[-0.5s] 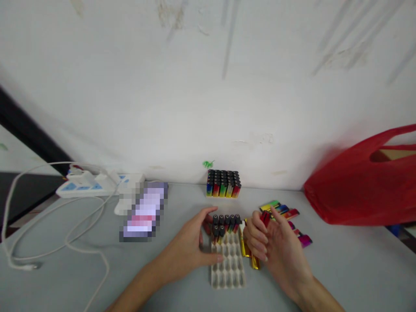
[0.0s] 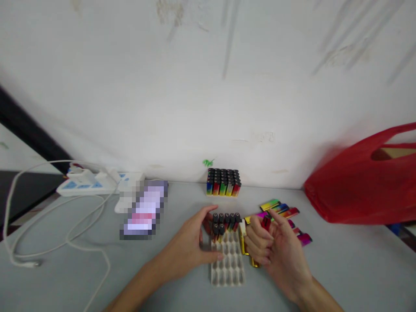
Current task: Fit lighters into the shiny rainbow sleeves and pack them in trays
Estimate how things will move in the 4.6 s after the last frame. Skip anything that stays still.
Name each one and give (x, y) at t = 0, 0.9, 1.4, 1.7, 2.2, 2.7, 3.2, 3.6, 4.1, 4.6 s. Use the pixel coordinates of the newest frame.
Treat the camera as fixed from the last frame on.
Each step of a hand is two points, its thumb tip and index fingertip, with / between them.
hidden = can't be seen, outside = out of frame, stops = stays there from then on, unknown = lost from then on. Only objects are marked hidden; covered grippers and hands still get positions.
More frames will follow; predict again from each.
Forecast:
red and gold sleeved lighter: (265, 224) (261, 228) (263, 228) (263, 228) (262, 225) (249, 233) (234, 241) (234, 241) (234, 239) (230, 235)
right hand: (268, 210)/(270, 240) (261, 212)/(265, 242) (264, 213)/(267, 242) (261, 216)/(268, 244) (262, 209)/(258, 230) unknown

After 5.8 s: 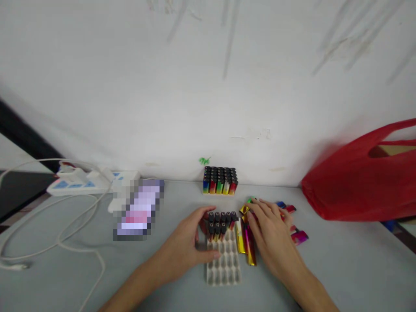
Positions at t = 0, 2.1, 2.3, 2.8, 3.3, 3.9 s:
green and gold sleeved lighter: (248, 205) hidden (260, 219) (266, 223) stops

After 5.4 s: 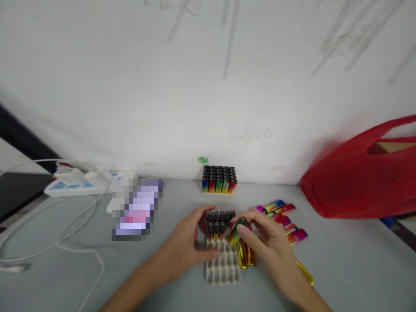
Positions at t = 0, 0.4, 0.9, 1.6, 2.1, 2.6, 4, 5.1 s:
silver and gold sleeved lighter: (240, 250) (240, 250) (240, 250) (240, 250) (240, 250) (240, 250) (243, 263) (240, 242)
magenta and gold sleeved lighter: (256, 211) (256, 211) (255, 213) (253, 215) (245, 218) (244, 219) (247, 245) (246, 244)
right hand: (237, 224)/(234, 226) (226, 239)/(226, 230) (242, 220)/(240, 221) (251, 217)/(253, 205) (248, 222)/(239, 204) (243, 219)/(238, 213) (244, 276)/(238, 241) (237, 244)/(241, 239)

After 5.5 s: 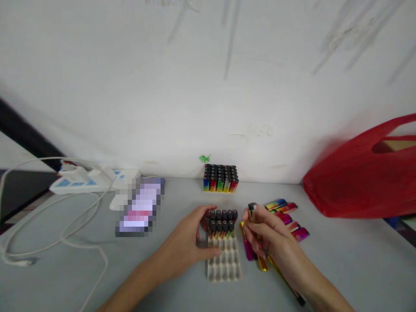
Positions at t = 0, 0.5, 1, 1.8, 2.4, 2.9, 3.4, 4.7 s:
silver and gold sleeved lighter: (253, 218) (258, 220) (259, 222) (261, 225) (262, 224) (260, 224) hidden (252, 227)
right hand: (247, 219)/(243, 222) (262, 202)/(253, 228) (254, 207)/(255, 232) (258, 213)/(263, 241) (257, 212)/(264, 239) (257, 210)/(262, 241) unknown

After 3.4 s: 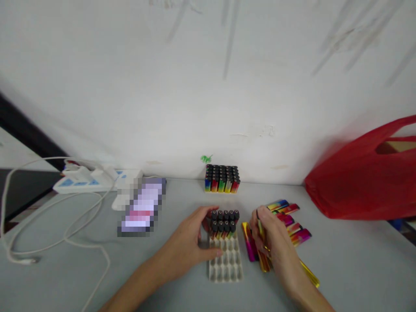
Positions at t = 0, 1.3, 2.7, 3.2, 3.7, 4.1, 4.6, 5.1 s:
white plastic lighter tray: (226, 253) (226, 253) (226, 253) (226, 253) (226, 253) (226, 253) (228, 261) (230, 259)
silver and gold sleeved lighter: hidden (254, 227) (246, 228) (242, 229) (237, 229) (237, 229) (237, 230) (232, 225)

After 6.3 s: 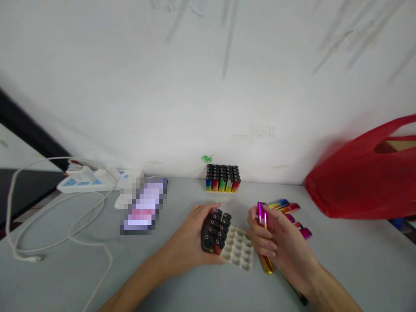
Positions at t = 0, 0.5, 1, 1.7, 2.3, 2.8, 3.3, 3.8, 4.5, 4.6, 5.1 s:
magenta and gold sleeved lighter: (262, 218) (260, 221) (262, 225) (259, 219) (263, 221) (262, 223) (255, 222) (239, 224) (237, 229) stops
blue and gold sleeved lighter: (278, 205) (278, 205) (278, 205) (278, 205) (278, 205) (278, 205) (278, 205) (278, 205) (278, 205) (278, 205) (253, 205)
left hand: (225, 265)/(222, 207) (226, 272)/(224, 209) stops
right hand: (260, 207)/(255, 220) (257, 207)/(259, 230) (258, 210)/(268, 239) (259, 204)/(255, 224) (263, 206)/(265, 231) (258, 212)/(265, 236) (253, 208)/(247, 223) (240, 219)/(234, 222) (250, 217)/(243, 219) (255, 213)/(254, 207) (248, 218)/(244, 208)

